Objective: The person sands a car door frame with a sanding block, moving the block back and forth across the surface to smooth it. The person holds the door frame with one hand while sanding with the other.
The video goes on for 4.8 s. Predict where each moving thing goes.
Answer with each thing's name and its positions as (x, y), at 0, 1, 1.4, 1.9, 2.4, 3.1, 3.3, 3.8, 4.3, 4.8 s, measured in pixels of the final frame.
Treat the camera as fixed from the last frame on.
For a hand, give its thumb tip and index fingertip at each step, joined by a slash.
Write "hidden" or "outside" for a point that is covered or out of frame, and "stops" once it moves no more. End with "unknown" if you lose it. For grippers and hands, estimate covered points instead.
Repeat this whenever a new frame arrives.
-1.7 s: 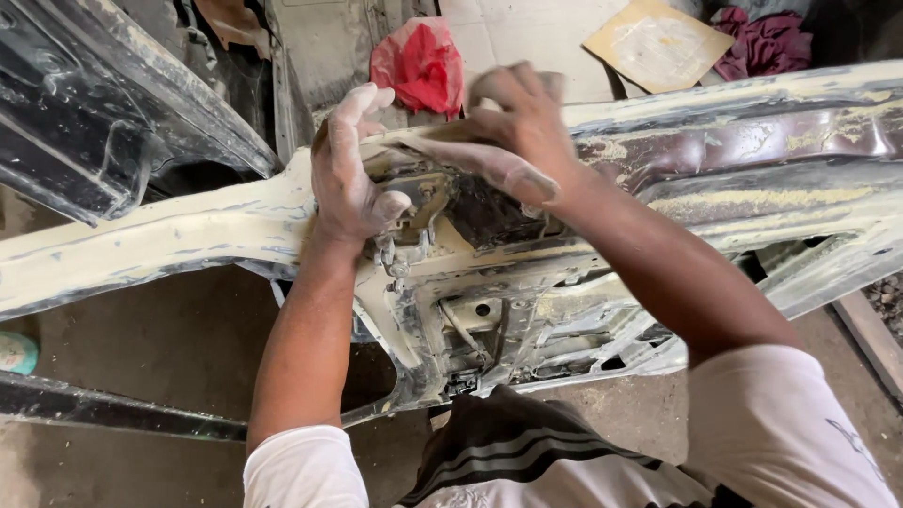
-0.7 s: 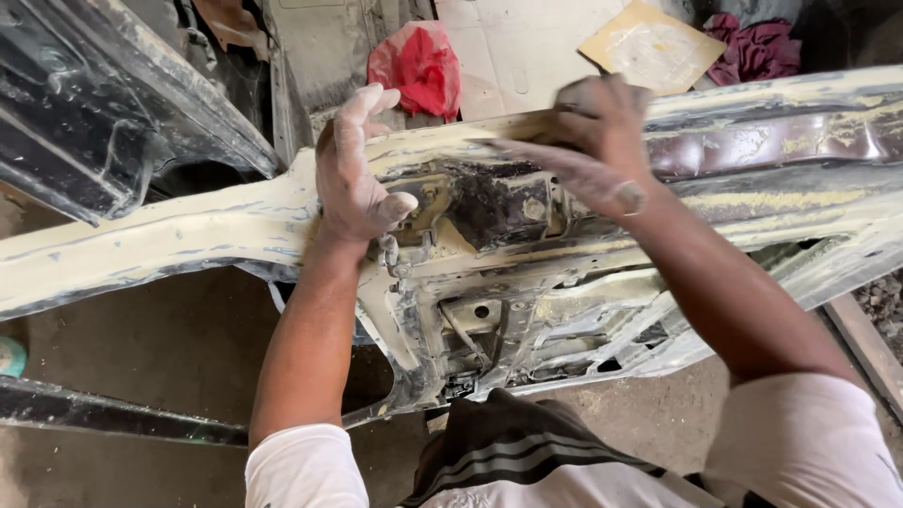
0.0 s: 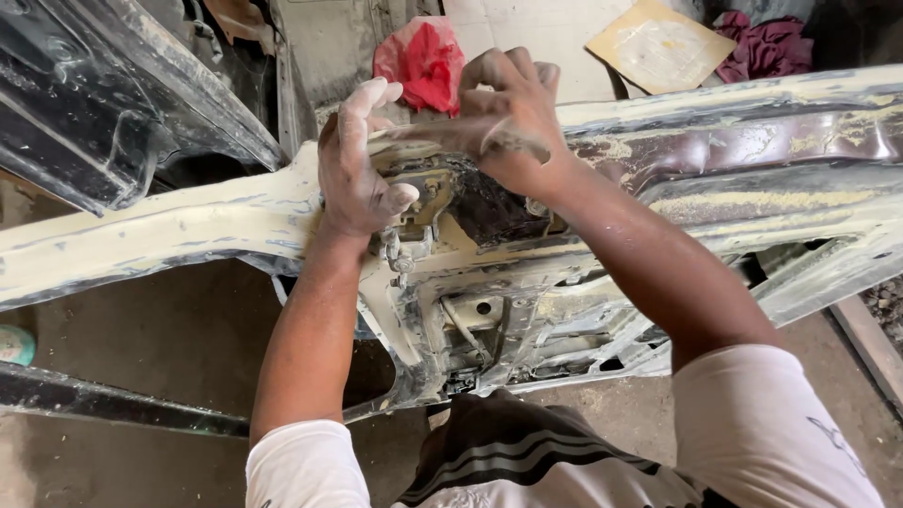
folded maroon sandpaper sheet: (473, 138) (568, 138) (540, 134) (581, 132) (591, 132) (473, 151) (581, 153) (612, 152) (600, 127) (619, 136)
left hand: (411, 192)/(375, 79) (412, 191)/(375, 80) (413, 193)/(378, 80) (414, 193)/(376, 81) (413, 195)/(378, 83) (417, 201)/(388, 95) stops
right hand: (439, 147)/(451, 129) (505, 141)/(524, 123) (489, 148)/(490, 123) (512, 145)/(535, 119) (520, 145)/(549, 111) (451, 148)/(453, 138) (518, 151)/(544, 129) (541, 151)/(563, 139) (533, 146)/(564, 107) (534, 143)/(560, 124)

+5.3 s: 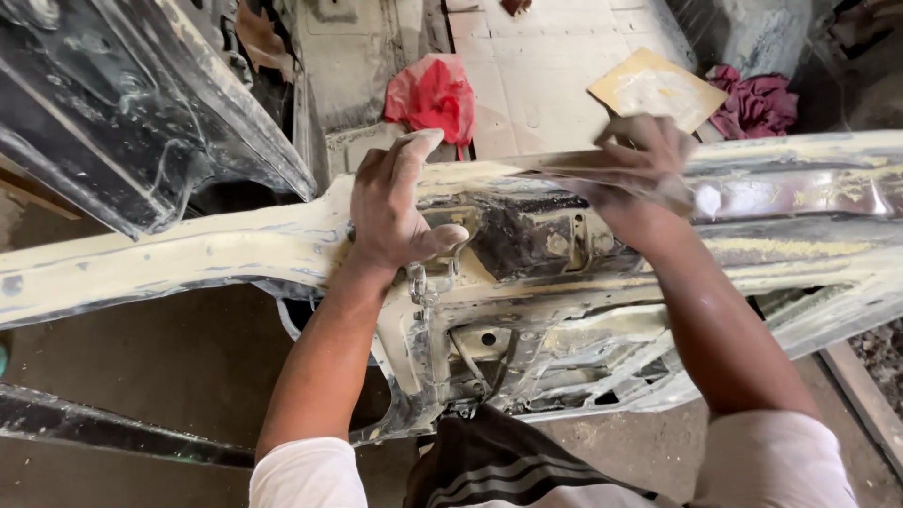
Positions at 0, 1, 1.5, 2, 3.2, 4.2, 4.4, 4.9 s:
folded maroon sandpaper sheet: (621, 176) (503, 171) (520, 192) (538, 217) (576, 215) (515, 213) (614, 212) (560, 225)
left hand: (459, 233)/(430, 134) (482, 172)/(484, 165) (477, 157)/(487, 152) (514, 171)/(503, 171) (542, 169)/(532, 172) (488, 176)/(489, 175) (565, 160)/(558, 160) (545, 189)/(550, 178)
right hand: (550, 176)/(574, 157) (577, 167)/(614, 137) (576, 165)/(613, 143) (602, 157)/(616, 139) (632, 154)/(619, 135) (638, 153)/(621, 134) (634, 150)/(622, 137) (643, 152)/(627, 134)

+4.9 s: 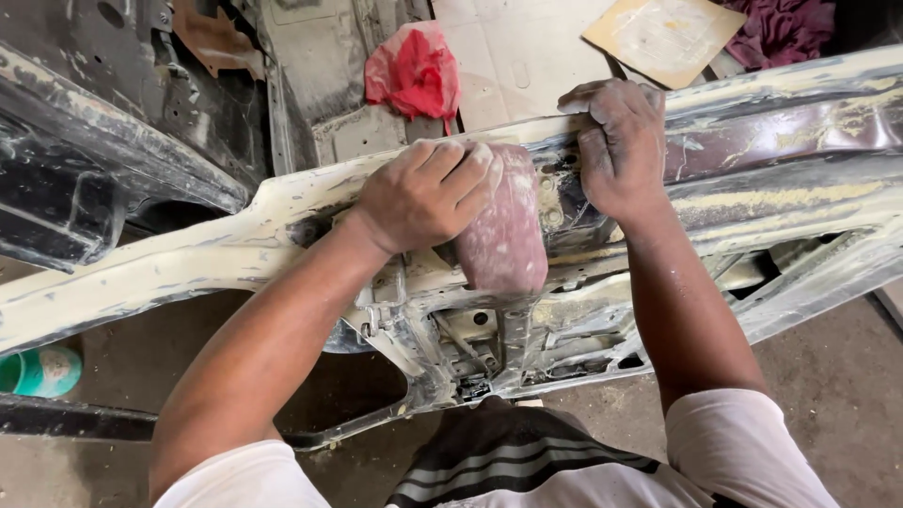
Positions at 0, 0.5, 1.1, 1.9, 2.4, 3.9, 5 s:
folded maroon sandpaper sheet: (501, 219) (546, 213) (480, 223) (550, 210) (490, 218) (466, 227) (414, 238)
left hand: (481, 181)/(485, 168) (518, 167)/(516, 157) (459, 175)/(454, 174) (529, 157)/(509, 164) (450, 169)/(448, 170) (431, 183)/(433, 169) (391, 197)/(396, 183)
right hand: (589, 128)/(569, 110) (590, 131)/(568, 117) (589, 131)/(566, 111) (596, 120)/(568, 110) (584, 118)/(566, 105) (484, 148)/(476, 133) (490, 155)/(471, 129)

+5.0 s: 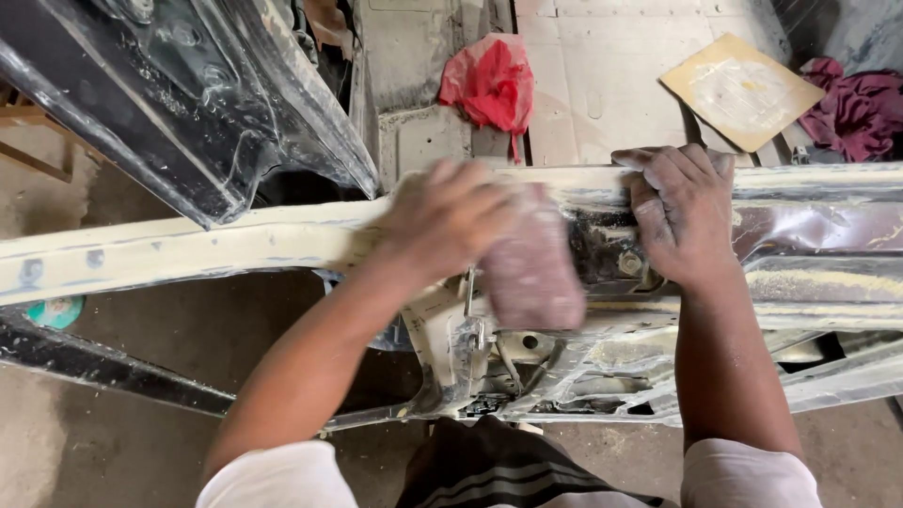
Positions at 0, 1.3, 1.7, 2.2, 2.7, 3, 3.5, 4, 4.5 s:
folded maroon sandpaper sheet: (529, 258) (553, 257) (588, 256) (599, 263) (567, 259) (619, 259) (591, 259) (538, 260) (500, 262)
left hand: (513, 213)/(526, 202) (531, 210)/(546, 196) (561, 207)/(570, 198) (576, 209)/(582, 195) (551, 209)/(559, 199) (594, 209)/(594, 200) (567, 214)/(579, 203) (513, 213)/(525, 203) (492, 217)/(510, 203)
right hand: (635, 194)/(619, 165) (643, 193)/(619, 158) (647, 191)/(621, 156) (673, 175)/(642, 149) (696, 178)/(648, 147) (696, 184)/(644, 153) (687, 180)/(636, 155) (663, 174)/(635, 149) (655, 176)/(633, 152)

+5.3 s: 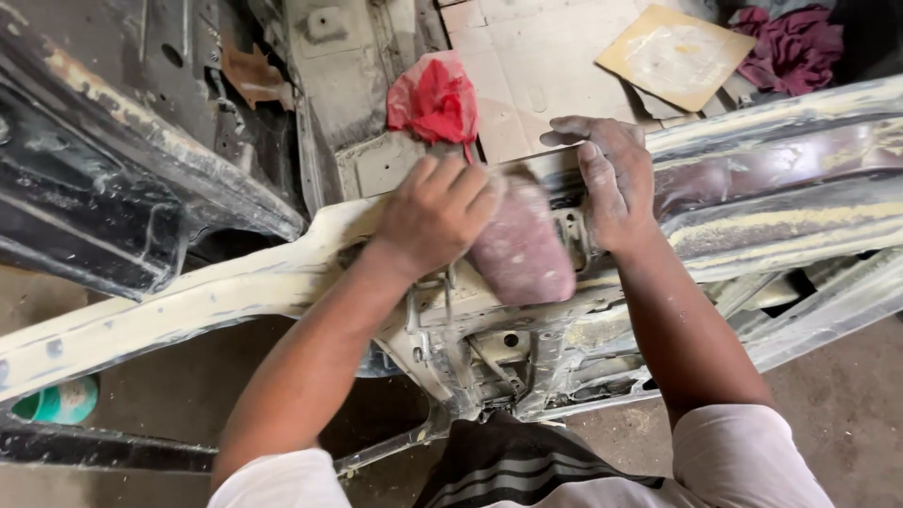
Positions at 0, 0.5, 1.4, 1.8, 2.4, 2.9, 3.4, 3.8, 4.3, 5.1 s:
folded maroon sandpaper sheet: (518, 240) (536, 243) (586, 219) (629, 207) (623, 212) (602, 208) (554, 221) (391, 265) (332, 282) (302, 294)
left hand: (480, 201)/(483, 186) (512, 204)/(519, 190) (552, 172)/(562, 159) (595, 160)/(602, 149) (591, 166)/(600, 159) (577, 166)/(589, 152) (510, 182)/(527, 170) (376, 227)/(380, 213) (363, 251)/(354, 238) (319, 267)/(320, 256)
right hand: (580, 152)/(554, 130) (637, 141)/(619, 118) (690, 119)/(642, 101) (707, 112)/(650, 98) (784, 79)/(706, 69) (770, 73)/(712, 69) (743, 89)/(695, 82) (723, 90)/(694, 82) (555, 214)/(551, 172) (431, 266)/(444, 210)

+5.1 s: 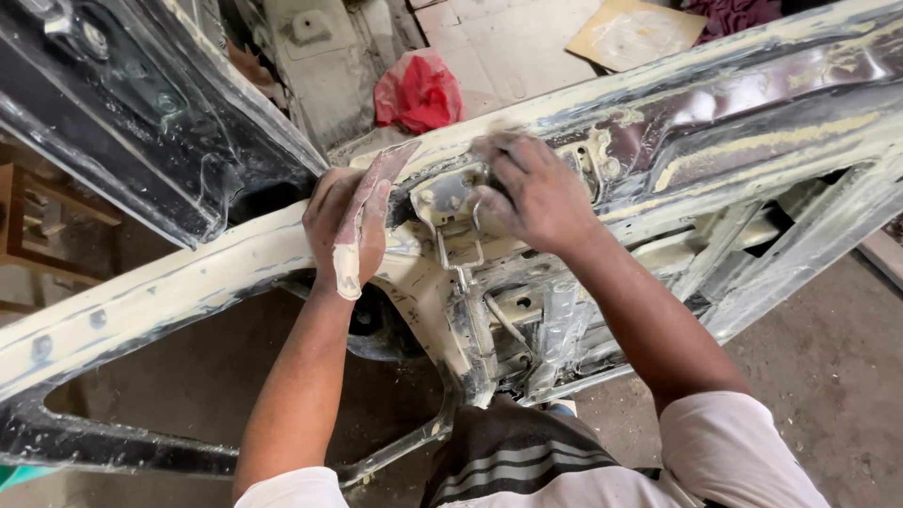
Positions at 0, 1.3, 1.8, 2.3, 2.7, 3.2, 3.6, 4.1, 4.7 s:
folded maroon sandpaper sheet: (367, 212) (481, 69) (541, 72) (493, 93) (519, 80) (477, 91) (515, 77) (480, 86) (538, 66)
left hand: (381, 185)/(384, 172) (473, 105)/(457, 85) (483, 134)/(453, 99) (486, 141)/(452, 116) (492, 149)/(449, 122) (492, 141)/(449, 115) (490, 143)/(444, 121) (492, 145)/(445, 110) (491, 143)/(439, 70)
right hand: (478, 193)/(484, 142) (503, 109)/(509, 99) (522, 97)/(544, 86) (508, 104)/(519, 85) (527, 109)/(542, 77) (501, 108)/(507, 81) (519, 102)/(531, 75) (504, 109)/(518, 71) (545, 101)/(559, 63)

